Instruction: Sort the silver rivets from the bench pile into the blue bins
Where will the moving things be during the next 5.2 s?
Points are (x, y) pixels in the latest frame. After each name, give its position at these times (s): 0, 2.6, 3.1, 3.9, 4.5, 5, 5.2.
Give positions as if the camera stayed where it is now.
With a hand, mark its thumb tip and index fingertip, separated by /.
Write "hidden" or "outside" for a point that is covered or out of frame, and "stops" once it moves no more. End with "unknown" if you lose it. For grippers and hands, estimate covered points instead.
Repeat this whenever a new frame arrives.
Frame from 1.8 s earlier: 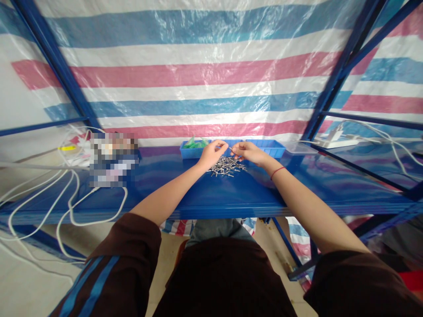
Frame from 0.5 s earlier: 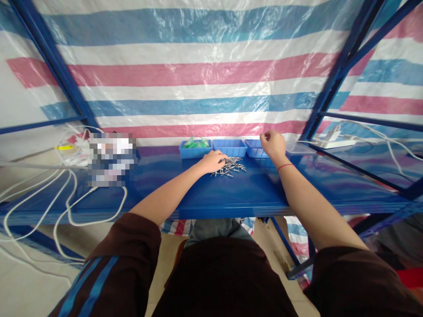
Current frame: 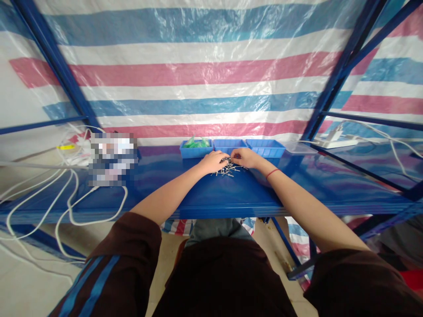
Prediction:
silver rivet: hidden (228, 160) (226, 150) (228, 150) (245, 143) hidden hidden
right hand: (232, 160)/(231, 162) (233, 162)/(230, 163) (227, 151)/(226, 152) (228, 150)/(228, 151) (246, 139)/(244, 145) (244, 164)/(239, 163) (243, 162)/(236, 161)

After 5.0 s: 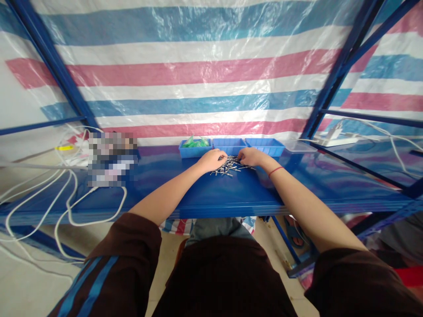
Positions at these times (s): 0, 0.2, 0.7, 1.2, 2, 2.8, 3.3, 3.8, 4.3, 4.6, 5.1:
silver rivet: hidden (237, 157) (230, 156) (228, 150) (254, 138) hidden hidden hidden hidden hidden hidden
silver rivet: hidden hidden hidden hidden hidden (230, 156) (228, 149) (228, 148) (229, 148) (234, 143) hidden
left hand: (226, 159)/(228, 159) (226, 159)/(228, 159) (231, 160)/(229, 160) (230, 154)/(229, 156) (228, 151)/(229, 153) (230, 158)/(229, 159) (230, 152)/(230, 157) (232, 152)/(232, 153) (230, 150)/(228, 151) (229, 149)/(227, 146) (229, 153)/(229, 151)
right hand: (244, 163)/(238, 162) (242, 161)/(236, 160) (230, 156)/(230, 156) (229, 149)/(228, 150) (251, 132)/(251, 139) (233, 158)/(232, 159) (229, 150)/(229, 150) (230, 150)/(229, 150) (232, 149)/(232, 149) (234, 142)/(236, 144) (242, 163)/(246, 162)

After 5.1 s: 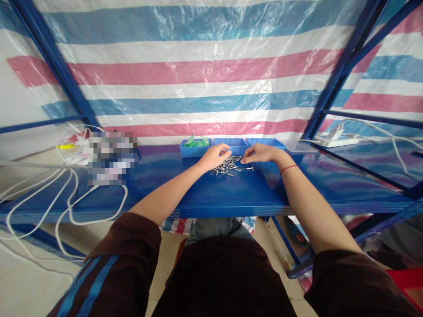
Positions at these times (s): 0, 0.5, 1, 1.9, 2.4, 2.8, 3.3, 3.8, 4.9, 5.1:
silver rivet: hidden (241, 160) (234, 154) (230, 147) (250, 137) hidden hidden hidden hidden hidden
silver rivet: hidden hidden hidden hidden hidden (244, 156) (240, 158) (231, 151) (231, 149) (240, 141)
left hand: (230, 153)/(230, 151) (230, 156)/(231, 156) (234, 158)/(234, 157) (230, 151)/(230, 152) (232, 156)/(232, 147) (236, 163)/(237, 158) (236, 165)/(236, 163) (233, 154)/(229, 161) (229, 149)/(228, 149) (231, 153)/(228, 147)
right hand: (242, 163)/(246, 162) (244, 165)/(243, 165) (232, 153)/(234, 152) (231, 147)/(231, 149) (248, 135)/(251, 138) (244, 155)/(252, 156) (241, 159)/(245, 163) (229, 150)/(229, 151) (231, 150)/(232, 153) (239, 140)/(241, 145)

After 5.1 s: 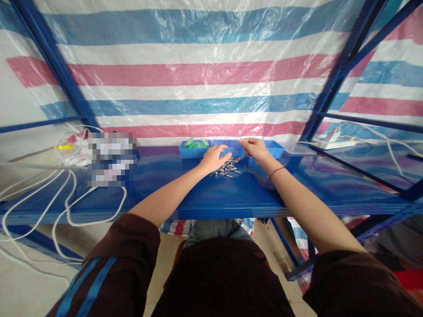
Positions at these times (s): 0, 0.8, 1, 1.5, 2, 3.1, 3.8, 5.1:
silver rivet: hidden hidden hidden hidden (227, 158) (227, 150) (253, 139) hidden
left hand: (231, 154)/(228, 148) (228, 174)/(220, 161) (226, 169)/(220, 164) (223, 159)/(225, 157) (223, 158)/(225, 158) (225, 152)/(223, 152) (225, 161)/(224, 158) (228, 151)/(229, 152)
right hand: (238, 142)/(241, 146) (228, 167)/(227, 167) (231, 170)/(225, 167) (228, 159)/(226, 158) (228, 162)/(225, 161) (230, 151)/(229, 151) (255, 133)/(251, 139) (225, 156)/(229, 159)

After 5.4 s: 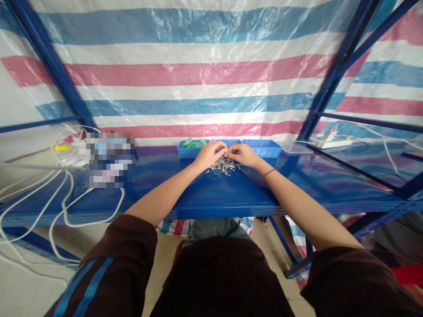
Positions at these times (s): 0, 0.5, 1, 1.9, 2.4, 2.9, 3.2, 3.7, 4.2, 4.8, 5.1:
silver rivet: (227, 152) (226, 148) (258, 137) hidden hidden hidden hidden hidden hidden hidden hidden
left hand: (226, 150)/(227, 150) (222, 149)/(223, 149) (227, 163)/(227, 163) (228, 154)/(226, 153) (227, 153)/(227, 152) (225, 153)/(226, 152) (223, 153)/(224, 152) (224, 154)/(224, 151) (226, 165)/(228, 164) (227, 156)/(226, 155) (226, 150)/(225, 151)
right hand: (225, 155)/(227, 157) (227, 149)/(227, 151) (257, 136)/(258, 136) (227, 156)/(227, 158) (229, 157)/(227, 157) (230, 154)/(229, 156) (230, 153)/(230, 154) (231, 147)/(232, 150) (254, 139)/(261, 131) (231, 160)/(228, 159) (228, 151)/(228, 153)

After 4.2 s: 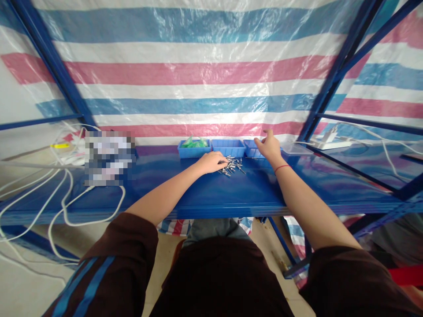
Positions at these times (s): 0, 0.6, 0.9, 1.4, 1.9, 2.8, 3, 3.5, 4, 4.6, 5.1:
silver rivet: hidden (229, 156) (229, 151) (230, 148) (228, 148) (246, 140) hidden hidden hidden hidden hidden
left hand: (227, 165)/(228, 164) (228, 156)/(227, 155) (227, 150)/(226, 151) (227, 150)/(228, 154) (228, 151)/(231, 151) (232, 162)/(231, 160) (233, 173)/(232, 168) (231, 170)/(233, 171) (231, 169)/(231, 170) (227, 148)/(230, 150) (227, 147)/(229, 150)
right hand: (255, 139)/(262, 131) (231, 160)/(229, 159) (229, 151)/(229, 153) (229, 146)/(231, 150) (228, 149)/(230, 149) (246, 136)/(246, 139) (255, 133)/(250, 138) (233, 147)/(234, 151) (231, 150)/(231, 155) (230, 151)/(227, 149) (229, 148)/(227, 147)

